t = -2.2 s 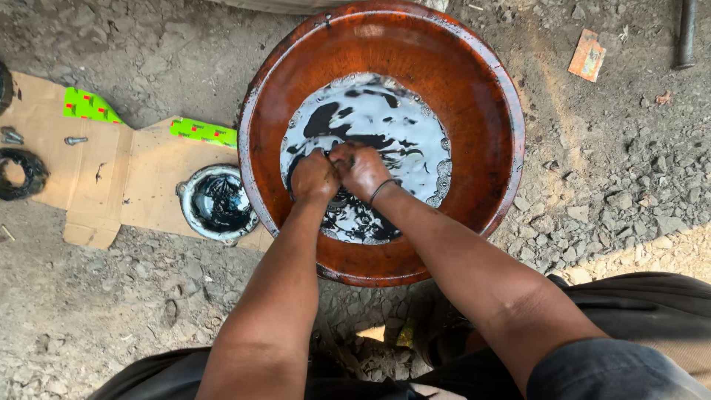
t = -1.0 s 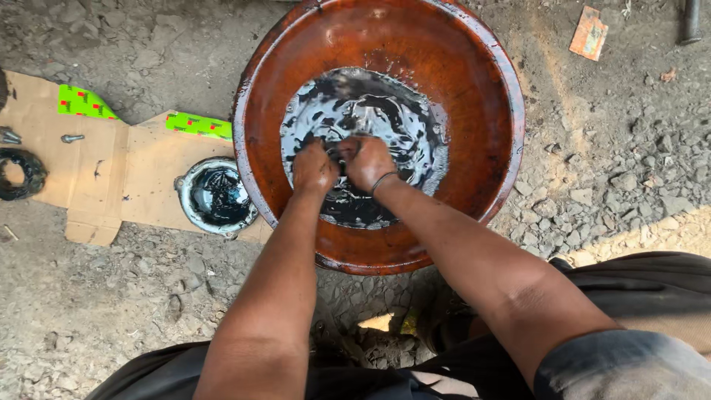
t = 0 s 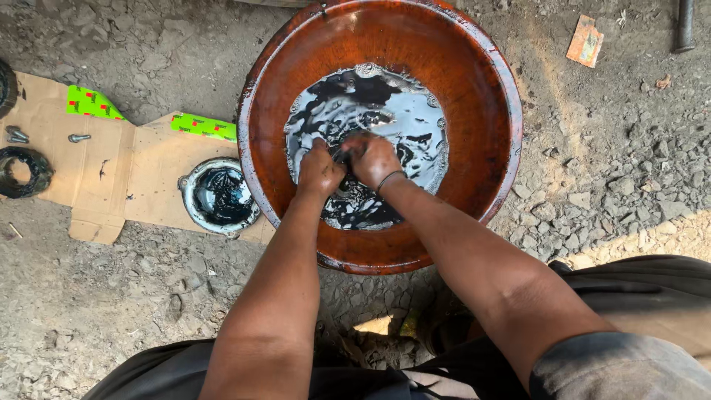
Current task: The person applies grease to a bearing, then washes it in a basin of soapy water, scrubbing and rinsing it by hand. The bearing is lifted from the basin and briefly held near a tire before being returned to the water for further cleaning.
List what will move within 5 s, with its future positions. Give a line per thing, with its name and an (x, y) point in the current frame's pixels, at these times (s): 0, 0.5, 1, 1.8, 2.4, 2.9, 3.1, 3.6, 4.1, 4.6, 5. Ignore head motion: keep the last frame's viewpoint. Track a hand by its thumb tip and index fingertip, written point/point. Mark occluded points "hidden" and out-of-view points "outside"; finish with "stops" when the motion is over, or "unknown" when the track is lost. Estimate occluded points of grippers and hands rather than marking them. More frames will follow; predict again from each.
left hand: (335, 165)/(321, 151) (334, 163)/(325, 148) (335, 163)/(319, 146) (338, 173)/(327, 156) (337, 165)/(325, 146) (334, 155)/(328, 147) (339, 158)/(327, 137) (340, 169)/(331, 160) (334, 157)/(329, 148) stops
right hand: (353, 149)/(346, 148) (346, 153)/(343, 149) (349, 148)/(347, 144) (352, 159)/(346, 152) (352, 152)/(346, 148) (346, 150)/(344, 149) (359, 159)/(360, 150) (357, 159)/(355, 149) (351, 156)/(346, 155) (349, 149)/(344, 147) (356, 156)/(351, 146)

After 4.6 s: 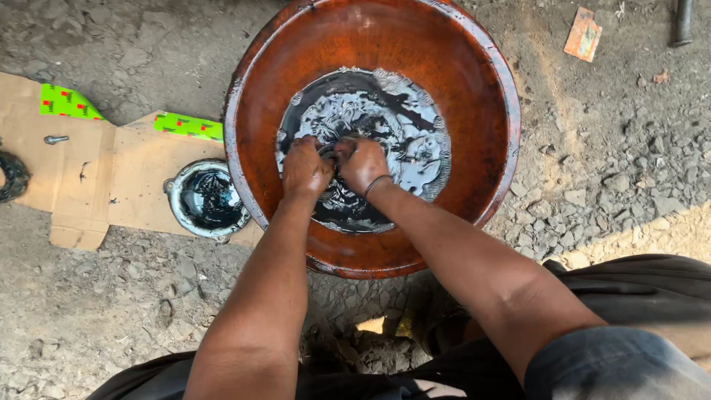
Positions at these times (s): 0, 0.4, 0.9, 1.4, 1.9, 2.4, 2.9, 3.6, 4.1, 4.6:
left hand: (326, 162)/(315, 151) (335, 162)/(320, 147) (329, 149)/(322, 128) (324, 155)/(319, 136) (320, 156)/(317, 132) (326, 151)/(317, 132) (336, 139)/(330, 128) (343, 153)/(324, 155) (341, 165)/(332, 151) (330, 160)/(328, 140)
right hand: (339, 149)/(334, 147) (347, 157)/(341, 146) (342, 152)/(335, 148) (341, 148)/(337, 140) (349, 144)/(347, 142) (352, 172)/(353, 167) (373, 145)/(381, 142) (372, 181)/(370, 157) (370, 183)/(365, 166) (331, 155)/(335, 133)

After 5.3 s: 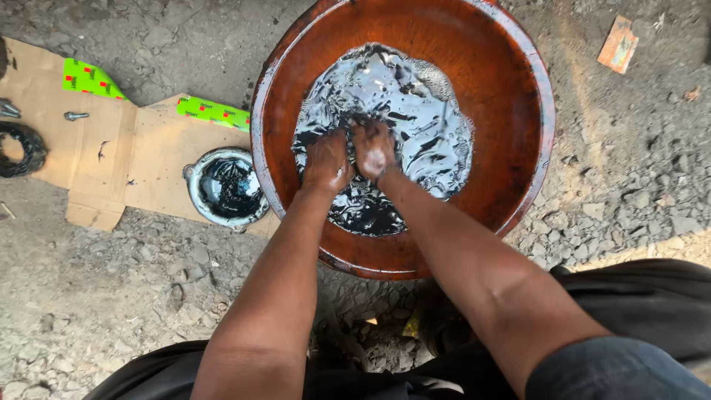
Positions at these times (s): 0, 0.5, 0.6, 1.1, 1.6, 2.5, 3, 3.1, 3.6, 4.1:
metal roller bearing: (347, 150) (349, 147) (350, 148) (354, 148) (365, 153) (354, 147) (350, 142) (349, 136) (357, 148) (374, 158)
left hand: (340, 160)/(339, 145) (344, 173)/(341, 133) (345, 170)/(344, 128) (357, 166)/(352, 142) (366, 168)/(362, 140) (353, 164)/(346, 139) (344, 151)/(336, 135) (347, 147)/(333, 135) (346, 157)/(345, 148) (371, 181)/(365, 147)
right hand: (349, 133)/(345, 121) (391, 160)/(381, 144) (387, 163)/(383, 148) (385, 130)/(383, 124) (371, 124)/(372, 116) (387, 168)/(388, 146) (375, 145)/(377, 141) (362, 150)/(364, 142) (373, 144)/(367, 137) (393, 134)/(391, 125)

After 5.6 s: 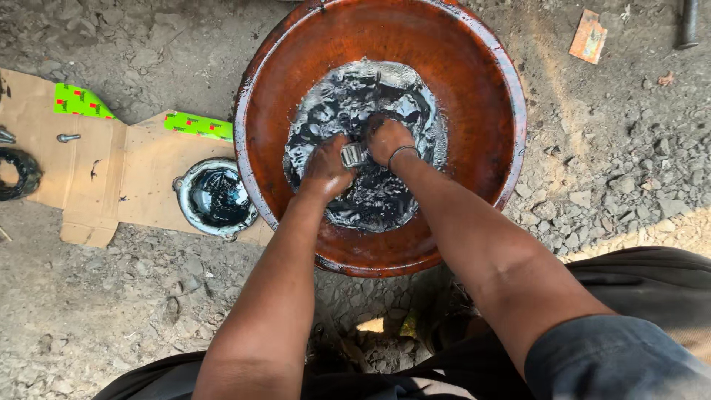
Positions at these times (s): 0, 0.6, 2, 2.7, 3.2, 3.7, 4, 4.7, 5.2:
metal roller bearing: (352, 154) (326, 154) (348, 170) (347, 171) (346, 170) (347, 168) (346, 166) (336, 167) (335, 169)
left hand: (354, 168)/(346, 144) (341, 161)/(332, 151) (353, 142)/(341, 150) (351, 141)/(344, 152) (349, 139)/(344, 143) (347, 139)/(343, 143) (346, 138)/(339, 140) (331, 138)/(334, 144) (336, 138)/(335, 142)
right hand: (371, 132)/(377, 133) (360, 132)/(378, 132) (366, 158)/(366, 150) (368, 152)/(372, 153) (363, 152)/(367, 154) (359, 151)/(366, 155) (358, 150)/(361, 152) (346, 170)/(338, 166) (335, 162)/(337, 163)

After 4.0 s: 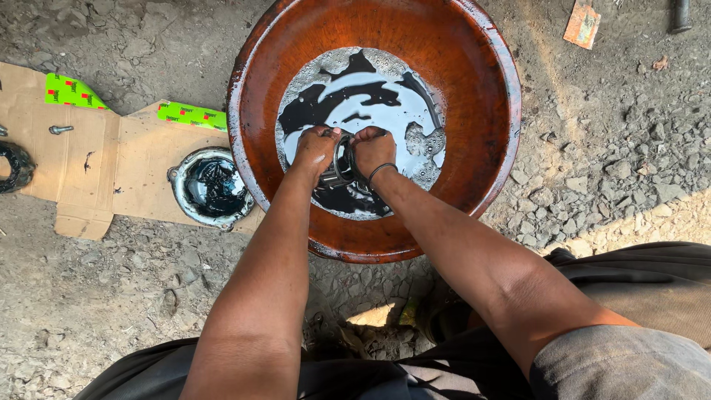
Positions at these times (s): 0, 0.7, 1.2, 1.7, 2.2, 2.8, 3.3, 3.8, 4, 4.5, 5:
left hand: (340, 129)/(334, 131) (326, 129)/(329, 135) (329, 128)/(329, 133) (331, 128)/(327, 135) (329, 127)/(323, 132) (327, 125)/(324, 134) (330, 130)/(328, 133) (333, 124)/(333, 137) (333, 121)/(326, 129) (340, 121)/(329, 128) (342, 125)/(336, 138)
right hand: (352, 140)/(355, 142) (341, 161)/(332, 157) (329, 153)/(331, 154) (331, 169)/(328, 164) (342, 177)/(335, 179) (344, 176)/(343, 167) (347, 177)/(357, 168) (355, 155)/(359, 142) (355, 162)/(360, 150) (364, 150)/(362, 146) (360, 139)/(360, 135)

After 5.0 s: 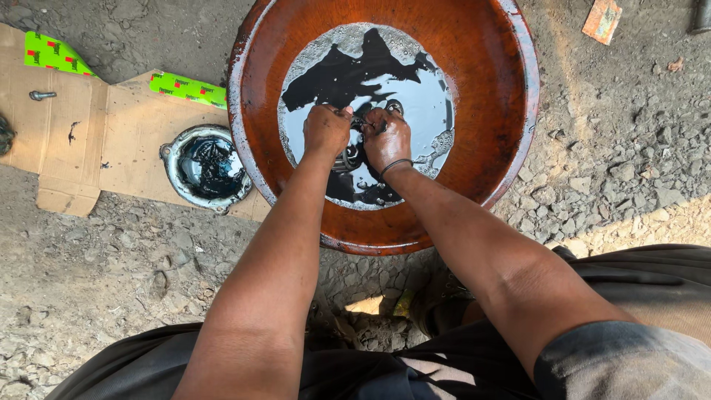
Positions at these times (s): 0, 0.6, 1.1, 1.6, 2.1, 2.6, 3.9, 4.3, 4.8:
metal roller bearing: (349, 141) (341, 144) (338, 143) (339, 145) (338, 148) (340, 150) (362, 115) (354, 111) (356, 110)
left hand: (352, 109)/(344, 122) (340, 107)/(332, 116) (333, 110)/(330, 118) (335, 110)/(330, 119) (338, 110)/(328, 124) (341, 115)/(323, 125) (343, 67)/(364, 103) (346, 56)/(340, 87) (347, 66)/(353, 113)
right hand: (369, 125)/(369, 121) (359, 142)/(361, 139) (382, 143)/(382, 114) (398, 128)/(410, 104) (385, 137)/(403, 105) (386, 150)/(389, 118) (377, 77)/(362, 81) (369, 94)/(365, 86) (372, 87)/(368, 91)

